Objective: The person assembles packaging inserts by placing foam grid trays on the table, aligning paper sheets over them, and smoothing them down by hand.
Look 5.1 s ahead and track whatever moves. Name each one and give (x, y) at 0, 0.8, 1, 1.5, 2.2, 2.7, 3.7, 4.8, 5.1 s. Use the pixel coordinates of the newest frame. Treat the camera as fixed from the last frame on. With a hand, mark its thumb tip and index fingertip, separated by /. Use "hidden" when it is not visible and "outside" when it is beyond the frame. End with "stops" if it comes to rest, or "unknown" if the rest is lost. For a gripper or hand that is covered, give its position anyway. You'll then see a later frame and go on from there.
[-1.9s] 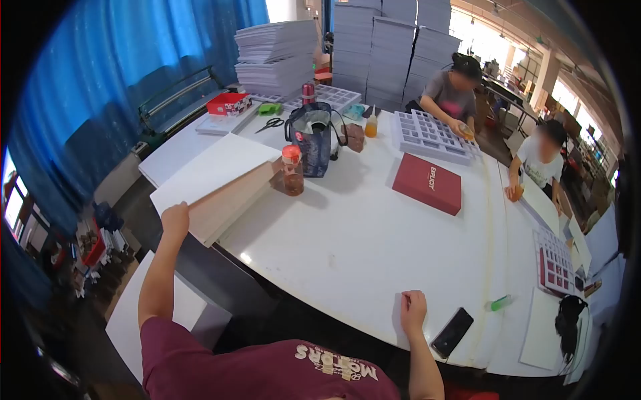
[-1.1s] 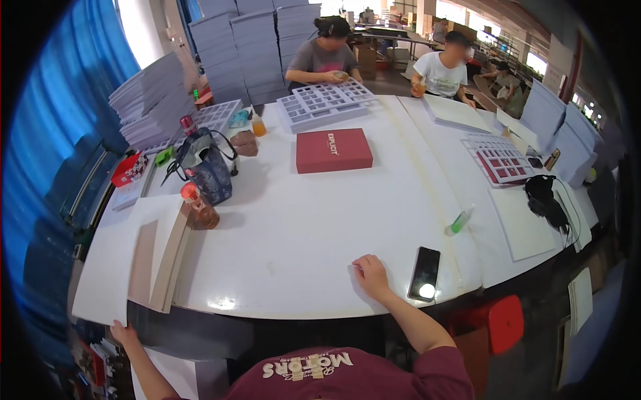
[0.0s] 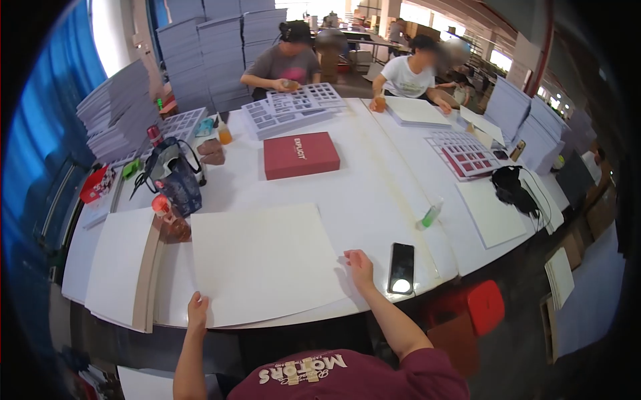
white paper sheet: (264, 263) (260, 250) (256, 248) (128, 228) (113, 270) stops
foam grid tray: (306, 98) (306, 98) (306, 98) (306, 98) (306, 98) (306, 98) (306, 98) (290, 154) (292, 154)
left hand: (207, 296)/(209, 291) (214, 294)/(208, 285) (213, 295)/(207, 284) (129, 311)/(123, 307) (120, 319)/(122, 314) (121, 319)/(122, 315) (121, 319)/(120, 315) (122, 324)/(122, 321) (121, 324)/(122, 321)
right hand: (352, 252)/(346, 254) (332, 269)/(336, 258) (335, 264)/(342, 251) (336, 264)/(344, 252) (334, 265)/(342, 253) (335, 266)/(342, 253) (335, 267)/(340, 255) (323, 182)/(311, 169) (317, 175)/(310, 174)

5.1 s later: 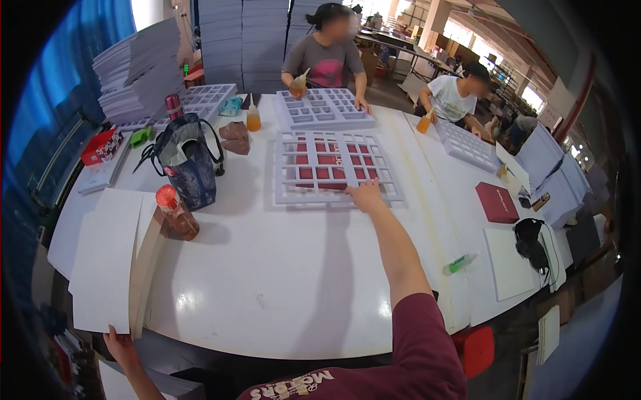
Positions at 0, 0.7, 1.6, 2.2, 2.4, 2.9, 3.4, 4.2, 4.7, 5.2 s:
white paper sheet: (106, 259) (104, 264) (149, 231) (302, 253) (306, 254) (303, 260) (301, 259) (306, 261) stops
foam grid tray: (335, 166) (330, 226) (319, 292) hidden hidden hidden hidden hidden hidden hidden
left hand: (107, 325)/(108, 320) (108, 322)/(108, 317) (120, 334)/(113, 316) (221, 298)/(218, 283) (230, 293)/(227, 280) (232, 296)/(230, 283) (232, 295)/(230, 282) (232, 296)/(225, 282) (234, 298)/(232, 284) (235, 298)/(231, 281)
right hand: (356, 195)/(348, 192) (358, 275)/(352, 264) (342, 313)/(346, 291) (401, 304)/(403, 293) (396, 307)/(400, 294) (391, 309)/(393, 296) (390, 309)/(392, 297) (393, 309)/(396, 296) (355, 348)/(361, 324) (330, 353)/(341, 326)

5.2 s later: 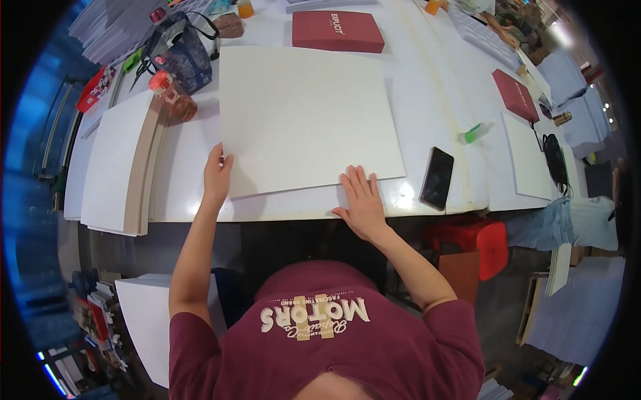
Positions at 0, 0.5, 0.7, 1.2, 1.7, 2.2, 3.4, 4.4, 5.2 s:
white paper sheet: (306, 118) (312, 121) (310, 121) (312, 123) (312, 133) stops
right hand: (334, 211)/(345, 176) (329, 211)/(325, 182) (330, 211)/(324, 181) unknown

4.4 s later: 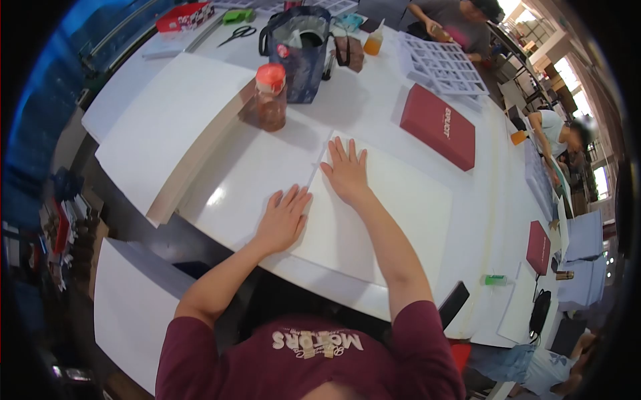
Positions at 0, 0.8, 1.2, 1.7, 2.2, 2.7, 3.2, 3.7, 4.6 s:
left hand: (302, 217)/(308, 195) (304, 218)/(307, 200) (292, 233)/(281, 236) (308, 266)/(317, 251) (321, 296)/(334, 275) (288, 226)/(287, 216) (288, 206)/(287, 200) (285, 205)/(283, 202) (283, 206)/(282, 204)
right hand: (323, 166)/(333, 143) (400, 297)/(422, 282) (428, 297)/(431, 292) (384, 315)/(408, 300) (350, 316)/(375, 292) (424, 259)/(439, 248) (436, 265)/(446, 256) (490, 267)/(483, 267) unknown

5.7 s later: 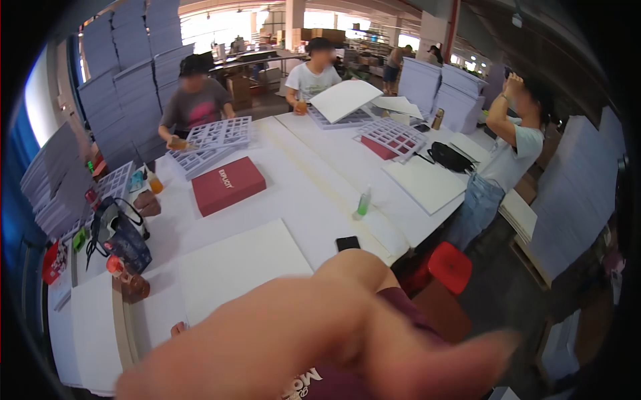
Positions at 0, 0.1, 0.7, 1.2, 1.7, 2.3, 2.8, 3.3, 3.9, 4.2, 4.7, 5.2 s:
left hand: (180, 324)/(182, 324) (180, 324)/(182, 324) (179, 326)/(182, 326) (182, 323)/(183, 323) (179, 325)/(182, 325) (101, 286)/(136, 276) (128, 372)/(208, 391) (94, 393)/outside (166, 305)/(169, 303) stops
right hand: outside outside (180, 385)/(166, 339) outside/(153, 386) (234, 342)/(218, 325) (303, 234)/(304, 235) (304, 236)/(304, 237) (303, 239)/(303, 240) stops

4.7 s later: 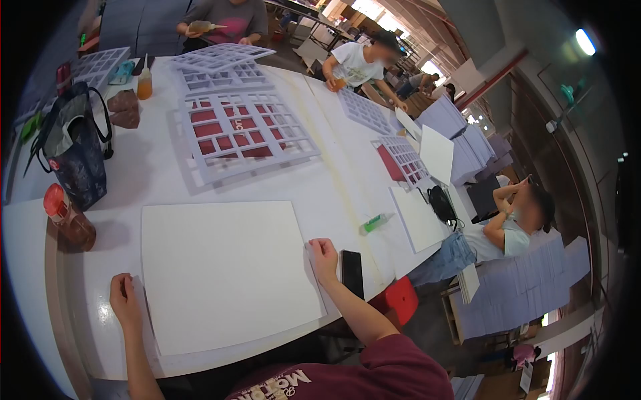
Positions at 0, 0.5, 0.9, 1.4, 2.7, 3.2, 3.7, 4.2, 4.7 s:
foam grid tray: (246, 133) (246, 133) (246, 133) (244, 132) (276, 173) (261, 318) (242, 295) (246, 277) (248, 275)
left hand: (125, 279)/(128, 277) (125, 278)/(129, 278) (126, 279)/(128, 278) (126, 279)/(127, 278) (125, 275)/(126, 276) (125, 278)/(126, 277) (130, 317)/(133, 311) (181, 359)/(152, 339) (175, 353)/(155, 346)
right hand: (315, 242)/(313, 243) (314, 242)/(312, 243) (316, 235)/(316, 235) (272, 172)/(269, 150) (308, 224)/(292, 217) (307, 355)/(290, 353) (282, 335)/(268, 331) (290, 327)/(299, 295) (320, 322)/(329, 306)

